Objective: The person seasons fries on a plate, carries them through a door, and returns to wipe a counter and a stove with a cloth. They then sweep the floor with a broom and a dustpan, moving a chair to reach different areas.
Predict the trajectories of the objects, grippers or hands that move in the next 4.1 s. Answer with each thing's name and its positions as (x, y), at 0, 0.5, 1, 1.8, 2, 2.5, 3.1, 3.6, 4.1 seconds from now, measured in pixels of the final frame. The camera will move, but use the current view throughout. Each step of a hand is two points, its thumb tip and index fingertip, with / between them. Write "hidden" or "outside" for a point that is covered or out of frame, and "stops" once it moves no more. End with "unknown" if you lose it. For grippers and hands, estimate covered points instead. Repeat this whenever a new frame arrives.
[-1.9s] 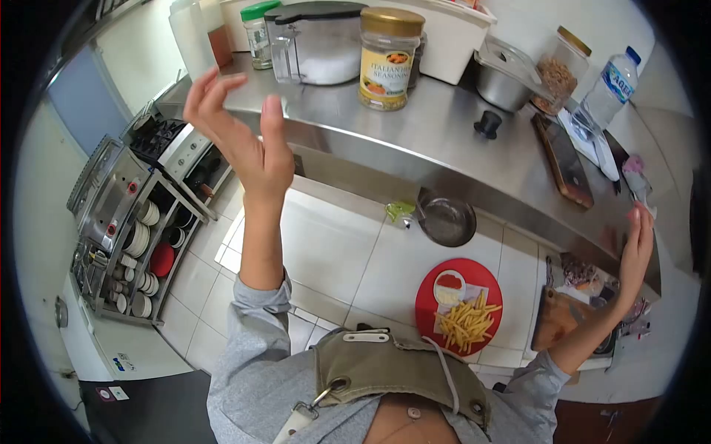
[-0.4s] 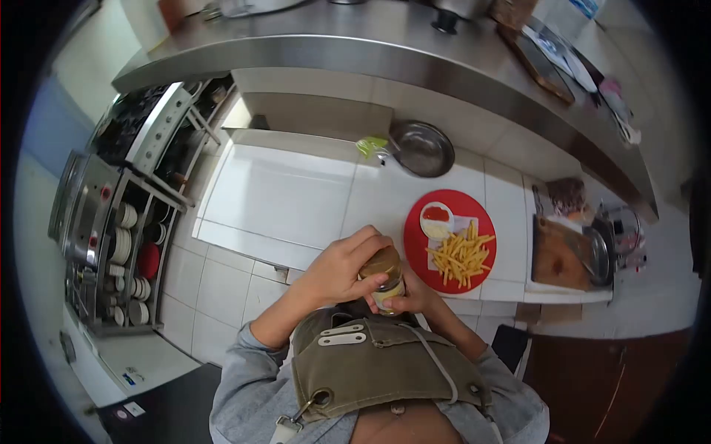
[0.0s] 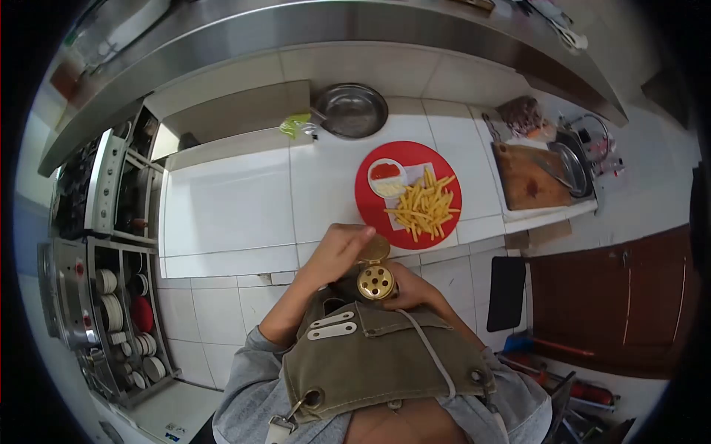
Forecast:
seasoning jar with gold lid: (377, 282) (469, 208) (461, 200) (451, 197) (452, 194) (451, 192) (450, 199) (452, 192) (455, 202)
left hand: (371, 232)/(370, 247) (376, 223)/(376, 208) (379, 189)/(370, 153) (305, 216)/(297, 201) stops
right hand: (378, 305)/(366, 271) (468, 220)/(478, 198) (463, 212)/(471, 189) (462, 209)/(461, 182) (461, 207)/(460, 181) (458, 206)/(456, 180) (462, 210)/(457, 184) (458, 204)/(460, 180) (460, 213)/(457, 189)

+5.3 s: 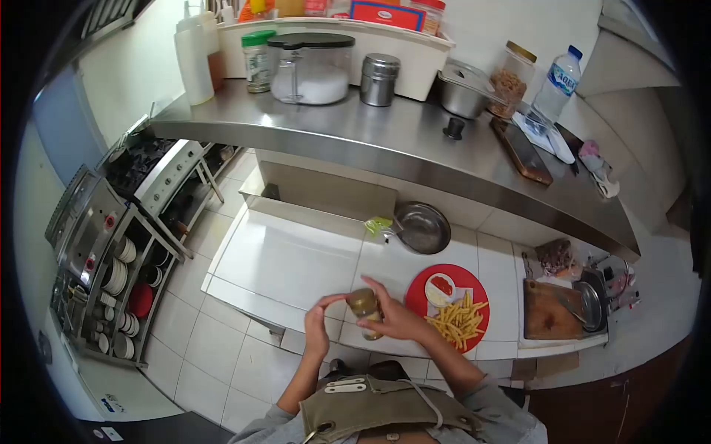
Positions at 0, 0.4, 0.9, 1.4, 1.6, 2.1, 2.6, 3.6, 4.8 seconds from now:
seasoning jar with gold lid: (367, 313) (428, 102) (414, 90) stops
red plate of fries with dip: (449, 309) (449, 309) (449, 309) (451, 306) (453, 310) (511, 341) (598, 392) (619, 357) (549, 321)
left hand: (324, 308)/(348, 301) (254, 314)/(263, 303) (305, 306)/(309, 300) (400, 262)/(416, 272) (415, 261)/(433, 275) (485, 307)/(495, 312) (598, 356)/(596, 361) (618, 341)/(617, 341) (526, 321)/(529, 314)
right hand: (361, 322)/(362, 291) (407, 98)/(460, 61) (469, 164)/(499, 129) (484, 343)/(475, 341) (476, 343)/(474, 337) (516, 376)/(522, 364) (592, 426)/(591, 416) (641, 367)/(654, 357) outside

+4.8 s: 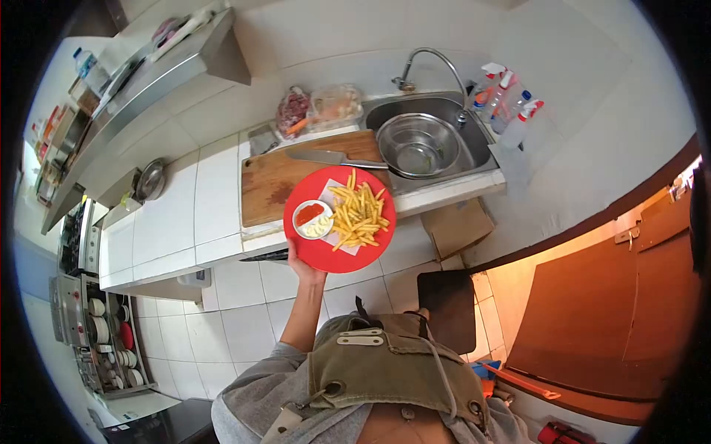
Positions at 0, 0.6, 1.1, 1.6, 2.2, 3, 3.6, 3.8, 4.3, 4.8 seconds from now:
red plate of fries with dip: (339, 220) (272, 207) (273, 195) (265, 206) (256, 224) stops
large steel kitchen knife: (337, 159) (313, 156) (320, 146) hidden hidden hidden hidden hidden hidden hidden
left hand: (288, 239)/(304, 223) (239, 239)/(251, 223) (255, 230)/(269, 217) (254, 228)/(269, 221) (195, 266)/(204, 261) (136, 384)/(138, 381) (122, 411)/(125, 412) (111, 406)/(113, 407) (116, 426)/(117, 429) (117, 426)/(117, 428)
right hand: (461, 368)/(462, 368) (376, 176)/(378, 164) (347, 131)/(352, 133) (341, 140)/(346, 145) (245, 155)/(252, 153) (86, 323)/(90, 325) (80, 382)/(81, 381) (79, 391)/(79, 390) unknown

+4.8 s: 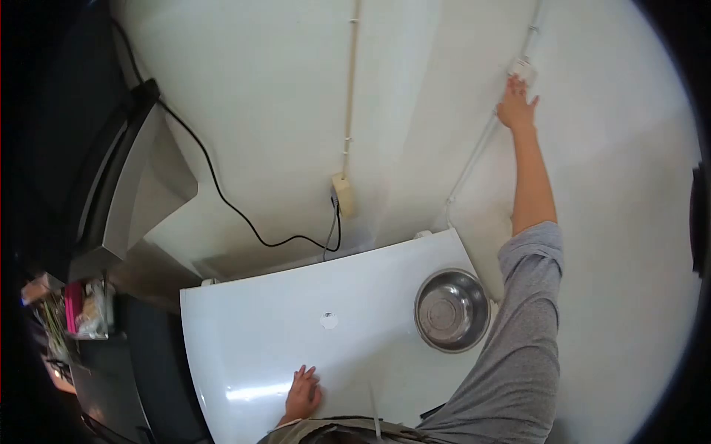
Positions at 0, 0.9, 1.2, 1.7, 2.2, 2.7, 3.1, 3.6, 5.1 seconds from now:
shiny steel mixing bowl: (452, 311) (452, 311) (452, 311) (404, 406) outside hidden hidden hidden hidden
cream cloth with green trim: (127, 394) (127, 394) (127, 394) (127, 394) (127, 394) (127, 394) (127, 394) (127, 394) (119, 407)
left hand: (318, 388)/(317, 381) (315, 393)/(312, 385) (299, 413)/(295, 401) outside unknown
right hand: (505, 105)/(513, 78) (444, 358)/(443, 367) (461, 359)/(455, 354) (393, 413)/(389, 415) unknown

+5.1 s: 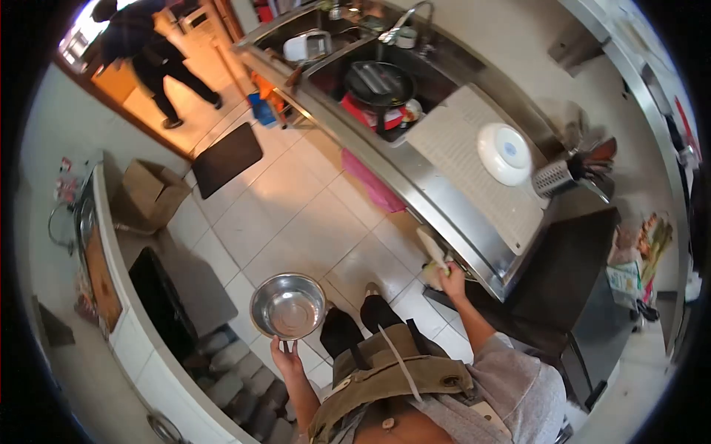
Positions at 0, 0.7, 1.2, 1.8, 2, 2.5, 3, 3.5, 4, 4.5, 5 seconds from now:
shiny steel mixing bowl: (288, 306) (322, 240) (396, 280) (410, 271) (414, 276) (394, 281) (351, 265) (383, 263) (406, 264) (398, 285) (398, 277)
cream cloth with green trim: (433, 258) hidden (611, 352) (617, 332) (614, 336) (592, 330) (607, 376) (609, 364) (607, 388) (626, 335) (620, 347)
left hand: (275, 337)/(275, 335) (282, 260)/(283, 249) (362, 301)/(361, 293) (371, 298)/(368, 290) (376, 298)/(369, 289) (356, 300)/(352, 290) (312, 282)/(312, 275) (340, 277)/(339, 269) (370, 281)/(363, 273) (361, 315)/(357, 305) (359, 311)/(354, 301)

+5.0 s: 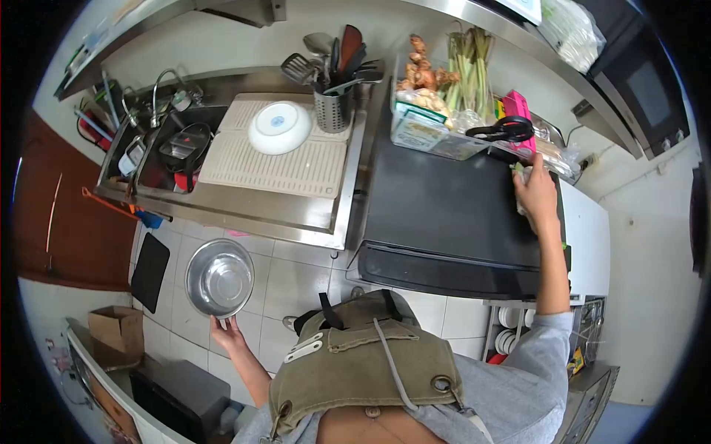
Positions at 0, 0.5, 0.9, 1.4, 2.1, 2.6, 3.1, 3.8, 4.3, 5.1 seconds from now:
shiny steel mixing bowl: (219, 279) (210, 306) (209, 311) (207, 303) (208, 293) (214, 296) (208, 288) (207, 286) (199, 290) (165, 142)
cream cloth with green trim: (522, 189) (435, 172) (436, 149) (507, 193) (574, 220) (370, 199) (509, 204) (363, 267) (335, 281) (204, 220)
left hand: (210, 317)/(212, 312) (207, 343)/(210, 337) (206, 346)/(210, 341) (203, 338)/(207, 333) (201, 330)/(206, 323) (202, 330)/(207, 324) (199, 321)/(204, 314) (199, 323)/(204, 314) (202, 328)/(204, 321) (160, 161)/(159, 160)
right hand: (519, 174)/(534, 159) (436, 142)/(448, 122) (433, 106)/(451, 109) (517, 165)/(532, 146) (575, 191)/(580, 192) (388, 215)/(373, 200) (498, 210)/(500, 202) (358, 251)/(362, 230) (313, 278)/(309, 271) (210, 219)/(209, 216)

